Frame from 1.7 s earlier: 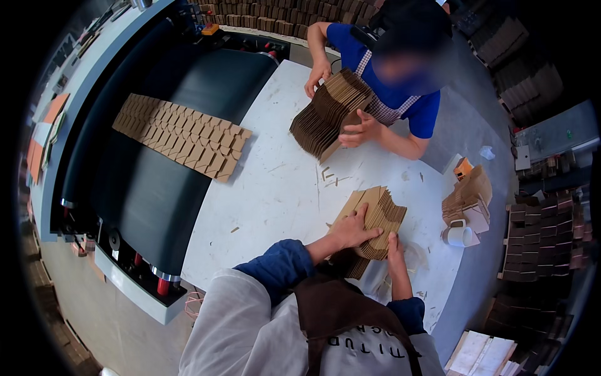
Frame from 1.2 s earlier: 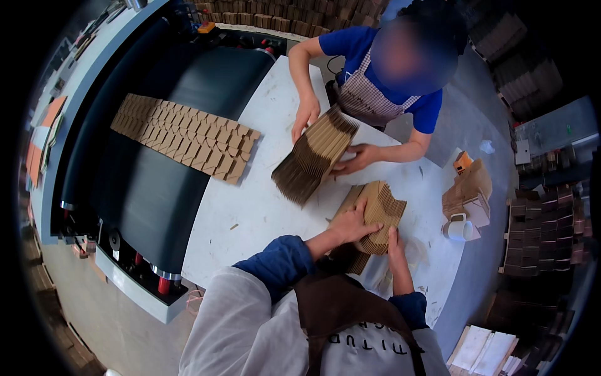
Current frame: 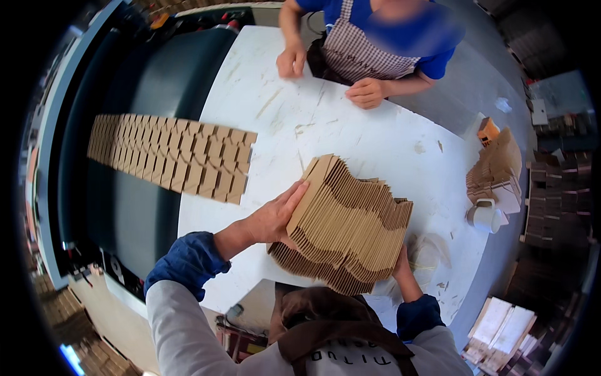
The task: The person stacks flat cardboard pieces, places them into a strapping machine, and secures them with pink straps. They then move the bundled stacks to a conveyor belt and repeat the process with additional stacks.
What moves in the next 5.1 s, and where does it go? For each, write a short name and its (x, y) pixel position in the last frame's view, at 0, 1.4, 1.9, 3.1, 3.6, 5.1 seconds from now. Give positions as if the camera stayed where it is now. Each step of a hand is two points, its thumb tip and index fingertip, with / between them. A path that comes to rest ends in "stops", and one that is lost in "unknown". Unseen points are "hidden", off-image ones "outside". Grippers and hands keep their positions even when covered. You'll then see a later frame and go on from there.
stack of flat brown cardboard blanks: (346, 224) outside outside outside stops
left hand: (300, 251)/(304, 182) outside outside outside outside outside
right hand: (389, 244)/(384, 230) outside outside outside outside outside

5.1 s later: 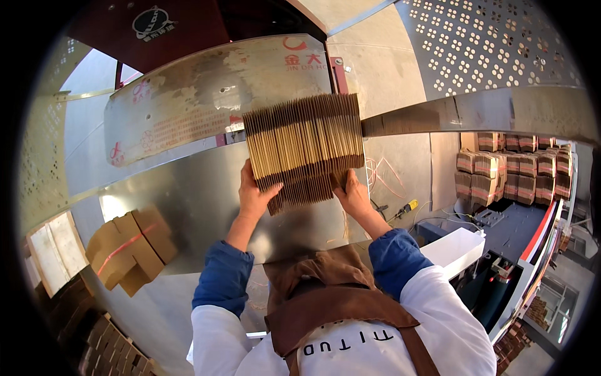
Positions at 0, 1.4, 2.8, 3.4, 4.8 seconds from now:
stack of flat brown cardboard blanks: (304, 150) (307, 115) (307, 114) (307, 115) (305, 221)
left hand: (280, 184)/(252, 158) (284, 153)/(256, 130) (284, 152)/(258, 127) (286, 150)/(261, 126) (292, 252)/(255, 209)
right hand: (337, 188)/(349, 170) (340, 165)/(349, 148) (335, 165)/(351, 142) (333, 163)/(348, 142) (366, 177)/(366, 160)

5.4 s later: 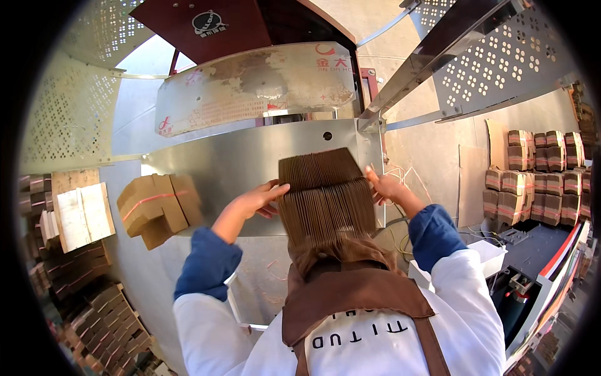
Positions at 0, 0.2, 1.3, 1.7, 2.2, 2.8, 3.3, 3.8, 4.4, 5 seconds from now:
stack of flat brown cardboard blanks: (325, 197) (321, 205) (332, 177) (325, 162) (330, 161) (347, 143) (347, 143) (347, 143) (335, 151) (336, 156)
cardboard bundle with pink strap: (155, 209) (155, 209) (155, 209) (155, 209) (155, 209) (155, 209) (165, 195) (200, 193) (210, 181) (240, 169)
left hand: (289, 186)/(282, 183) (289, 185)/(285, 186) (264, 185)/(279, 182) (274, 170)/(299, 168) (279, 167)/(298, 166) (130, 231)/(137, 230) (151, 216)/(164, 201) (175, 207)/(177, 200) (180, 179)/(182, 177) (211, 166)/(212, 160)
right hand: (367, 168)/(368, 183) (361, 173)/(363, 176) (329, 190)/(346, 154) (335, 185)/(343, 151) (359, 171)/(359, 140) (180, 180)/(188, 175) (143, 180)/(153, 151) (196, 225)/(176, 198) (364, 152)/(379, 134) (364, 160)/(378, 144)

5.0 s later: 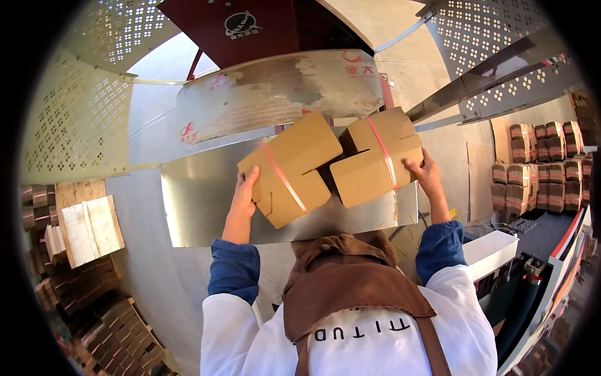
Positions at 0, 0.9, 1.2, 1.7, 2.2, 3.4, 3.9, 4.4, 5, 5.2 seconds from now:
stack of flat brown cardboard blanks: (377, 157) (379, 161) (369, 145) (364, 117) (369, 111) (375, 108) (376, 110) (374, 108) (372, 106) (368, 104)
cardboard bundle with pink strap: (287, 171) (302, 169) (289, 149) (290, 113) (295, 114) (301, 108) stops
left hand: (256, 168)/(251, 163) (257, 181)/(265, 173) (264, 170)/(265, 166) (261, 125)/(263, 125) (266, 120)/(269, 124) (263, 115)/(272, 121) (267, 116)/(272, 123) (264, 116)/(270, 119) stops
right hand: (406, 160)/(413, 145) (416, 172)/(417, 163) (404, 155)/(403, 156) (399, 132)/(399, 137) (399, 142)/(408, 127) (340, 125)/(333, 103) (340, 124)/(336, 104) (337, 122)/(336, 107) (338, 121)/(337, 110) (360, 102)/(358, 94)

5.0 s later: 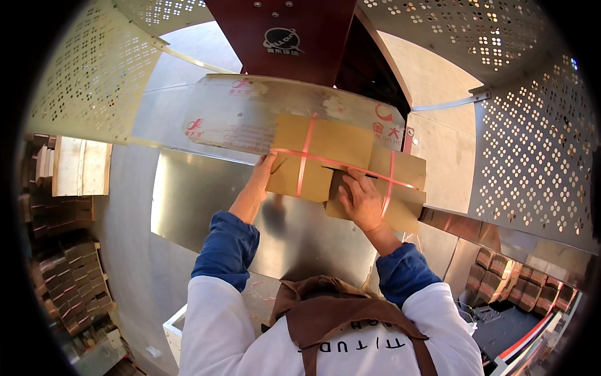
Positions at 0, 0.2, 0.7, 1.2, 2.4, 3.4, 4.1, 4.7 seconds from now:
stack of flat brown cardboard blanks: (383, 188) (379, 187) (378, 187) (333, 240) (242, 220) (153, 210) stops
cardboard bundle with pink strap: (317, 156) (317, 154) (310, 160) (256, 247) (177, 243) (126, 255) (137, 268) (137, 268)
left hand: (273, 150)/(277, 152) (274, 147)/(278, 150) (272, 151)/(276, 154) (218, 249)/(227, 241) (171, 234)/(177, 225) (152, 267)/(144, 266) (152, 201)/(140, 188) (152, 198)/(141, 189)
right hand: (344, 191)/(347, 178) (373, 181)/(374, 170) (403, 170)/(421, 159) (344, 193)/(355, 168) (270, 185)/(282, 178) (187, 175)/(193, 169) (293, 252)/(294, 248) (310, 261)/(310, 257)

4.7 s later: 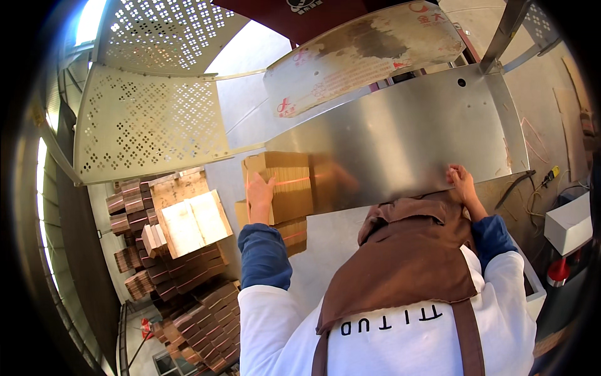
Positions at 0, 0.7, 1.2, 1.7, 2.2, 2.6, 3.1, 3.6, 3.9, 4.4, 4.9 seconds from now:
stack of flat brown cardboard blanks: hidden hidden (408, 365) (408, 365) (408, 365) (408, 365) (408, 365) (428, 358) (431, 359) (432, 358) outside
left hand: (274, 179)/(259, 177) (274, 178)/(259, 178) (281, 171)/(261, 164) (399, 156)/(391, 133) (488, 262)/(497, 253) (497, 288)/(502, 284) (450, 341)/(455, 347) (448, 345)/(451, 355) (450, 344)/(452, 354) (451, 353)/(455, 363) outside
right hand: (452, 170)/(450, 167) (453, 168)/(451, 166) (448, 211)/(449, 209) (462, 248)/(463, 245) (454, 316)/(456, 314) (443, 341)/(441, 338) (364, 357)/(361, 353) (387, 362)/(390, 355) (403, 358)/(399, 358) (395, 353)/(400, 348) (394, 372)/(399, 362)

